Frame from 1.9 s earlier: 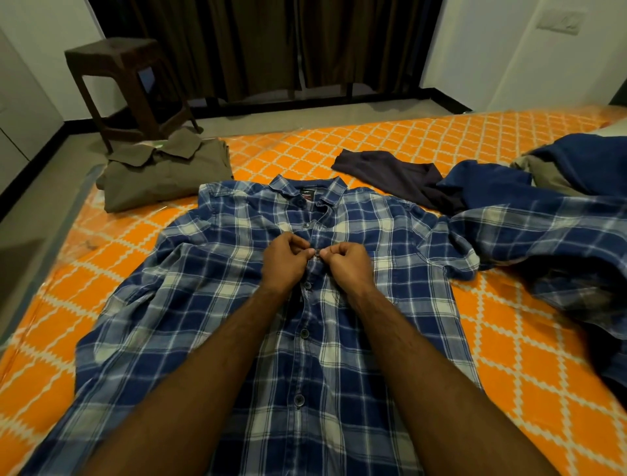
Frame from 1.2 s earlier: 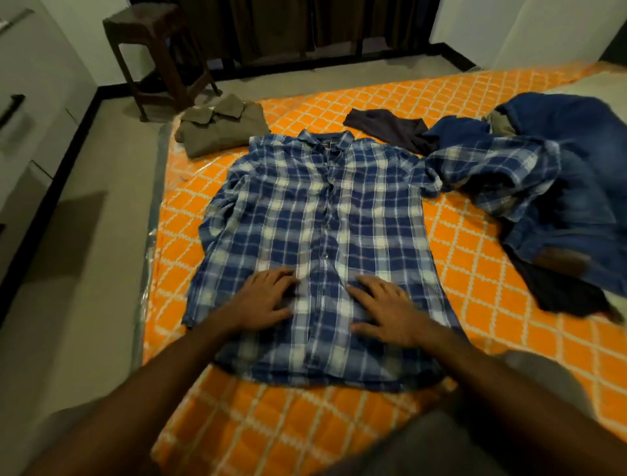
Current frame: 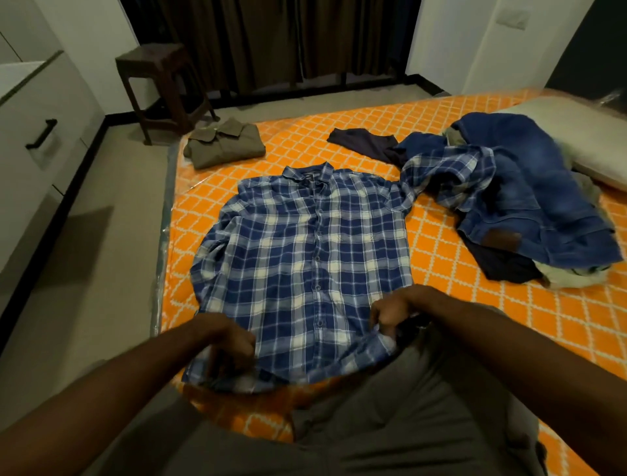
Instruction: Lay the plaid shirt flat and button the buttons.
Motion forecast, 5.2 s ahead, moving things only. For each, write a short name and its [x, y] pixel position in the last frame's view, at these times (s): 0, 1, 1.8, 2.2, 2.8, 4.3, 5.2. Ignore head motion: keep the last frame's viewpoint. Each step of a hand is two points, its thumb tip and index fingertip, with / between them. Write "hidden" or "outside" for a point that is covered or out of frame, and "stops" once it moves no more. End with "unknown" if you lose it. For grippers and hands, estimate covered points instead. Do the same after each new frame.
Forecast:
left hand: [238, 368]/[234, 374] [309, 196]/[307, 195] [310, 192]/[311, 192] [310, 198]/[311, 198] [309, 199]/[311, 198] [309, 198]/[307, 197] [309, 184]/[306, 188]
right hand: [387, 337]/[376, 333] [324, 191]/[327, 195] [324, 192]/[321, 191] [322, 197]/[319, 195] [323, 198]/[316, 196] [320, 198]/[318, 200] [325, 178]/[323, 183]

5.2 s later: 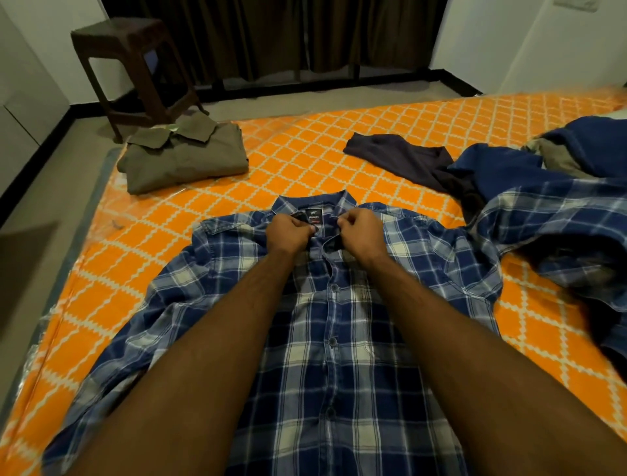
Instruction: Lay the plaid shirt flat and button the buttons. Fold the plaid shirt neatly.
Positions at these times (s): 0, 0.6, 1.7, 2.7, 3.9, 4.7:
blue plaid shirt: [331, 358] [331, 357] [330, 359] [328, 360] [310, 371] [441, 354]
left hand: [315, 227]/[311, 234] [318, 224]/[318, 224] [321, 229]/[319, 229] [316, 234]/[302, 232] [260, 227]/[245, 221] [318, 7]/outside
right hand: [343, 220]/[339, 227] [327, 227]/[334, 227] [321, 227]/[325, 233] [331, 234]/[331, 238] [300, 241]/[298, 248] unknown

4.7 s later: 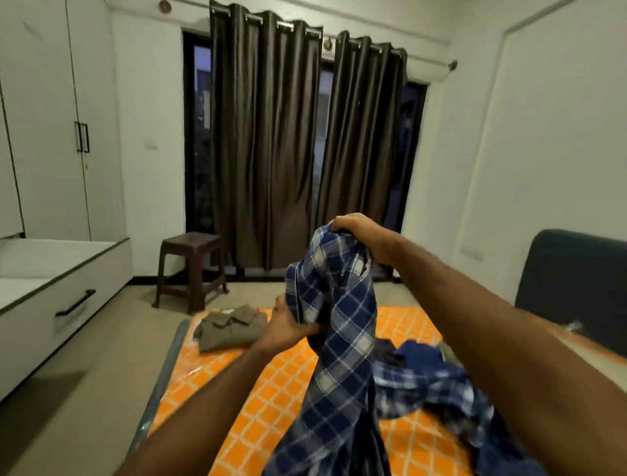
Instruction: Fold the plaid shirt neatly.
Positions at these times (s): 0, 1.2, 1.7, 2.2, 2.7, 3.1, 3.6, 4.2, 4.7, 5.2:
blue plaid shirt: [338, 378] [329, 312] [317, 306] [363, 300] [325, 395] [299, 420] [297, 430] [305, 425] [309, 432] [312, 463]
left hand: [324, 329]/[302, 304] [238, 142]/[230, 148] [219, 141]/[225, 148] [249, 145]/[254, 155] [239, 217]/[239, 224] [241, 291]/[240, 289] [254, 359]/[249, 345] outside outside outside
right hand: [330, 231]/[326, 240] [450, 125]/[436, 119] [460, 158]/[449, 158] [539, 122]/[520, 125] [443, 189]/[439, 195] [371, 290]/[370, 294] [342, 369]/[345, 345] [388, 472]/outside outside outside

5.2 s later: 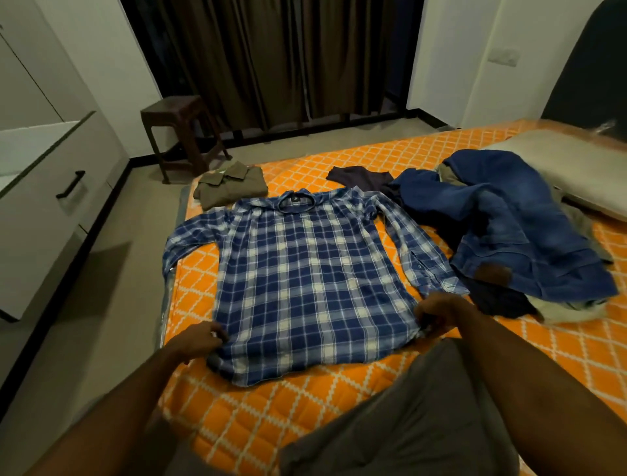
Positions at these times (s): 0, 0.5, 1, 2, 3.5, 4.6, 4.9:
blue plaid shirt: [304, 275] [314, 287] [338, 276] [324, 253] [320, 268] [300, 281] [300, 271]
left hand: [218, 344]/[224, 343] [281, 303]/[275, 303] [345, 228]/[337, 222] [346, 199]/[341, 194] [346, 198]/[349, 196] [309, 230]/[305, 225] [302, 224]/[296, 223]
right hand: [424, 324]/[425, 317] [401, 306]/[413, 298] [399, 294]/[413, 285] [354, 256]/[355, 241] [355, 294]/[349, 252] [357, 246]/[354, 240] [335, 202]/[346, 199]

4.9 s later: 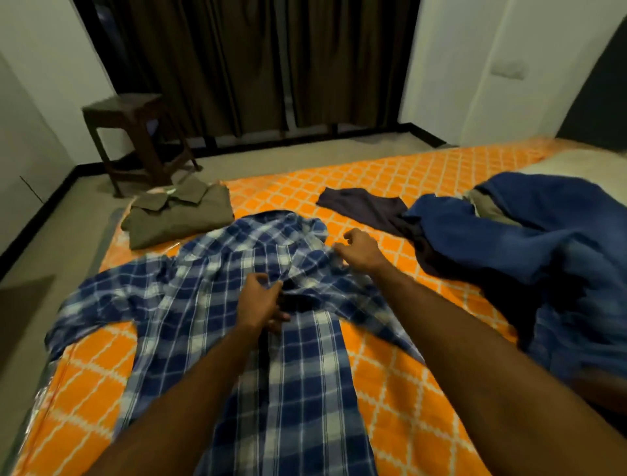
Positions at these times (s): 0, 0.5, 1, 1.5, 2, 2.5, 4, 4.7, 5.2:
blue plaid shirt: [274, 358] [262, 347] [262, 357] [274, 374] [291, 377] [274, 384] [237, 409] [234, 431] [231, 444]
left hand: [280, 281]/[269, 278] [270, 291]/[266, 294] [267, 293]/[260, 288] [299, 313]/[297, 325] [299, 288]/[262, 290] [306, 310]/[297, 290] [325, 453]/[304, 388] outside outside
right hand: [330, 245]/[346, 238] [303, 224]/[300, 229] [291, 246]/[311, 250] [418, 319]/[426, 322] [417, 321]/[403, 339] [423, 384]/[404, 367] outside outside outside

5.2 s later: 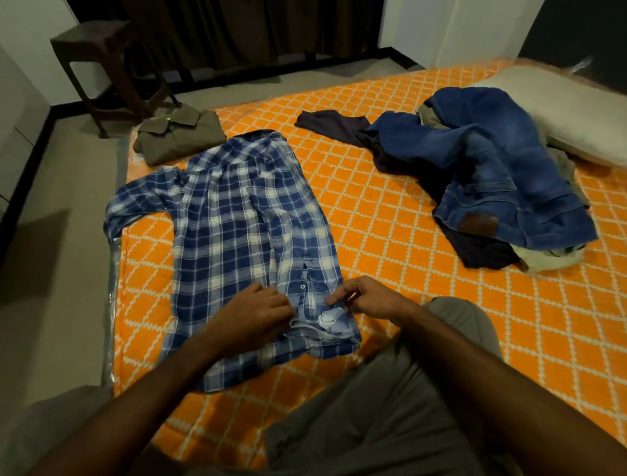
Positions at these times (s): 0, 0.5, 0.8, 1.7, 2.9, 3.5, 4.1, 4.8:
blue plaid shirt: [250, 245] [254, 263] [259, 238] [255, 239] [235, 246] [243, 249] [241, 250] [232, 250]
left hand: [290, 323]/[295, 315] [264, 231]/[257, 218] [259, 187]/[246, 180] [270, 205]/[273, 190] [278, 242]/[270, 248] [283, 260]/[271, 254] [214, 305]/[202, 298] [166, 251]/[164, 241]
right hand: [357, 307]/[332, 306] [328, 236]/[332, 229] [298, 186]/[305, 181] [275, 162]/[286, 154] [322, 269]/[328, 274] [329, 293]/[336, 283] [238, 330]/[238, 304] [146, 355]/[162, 326]

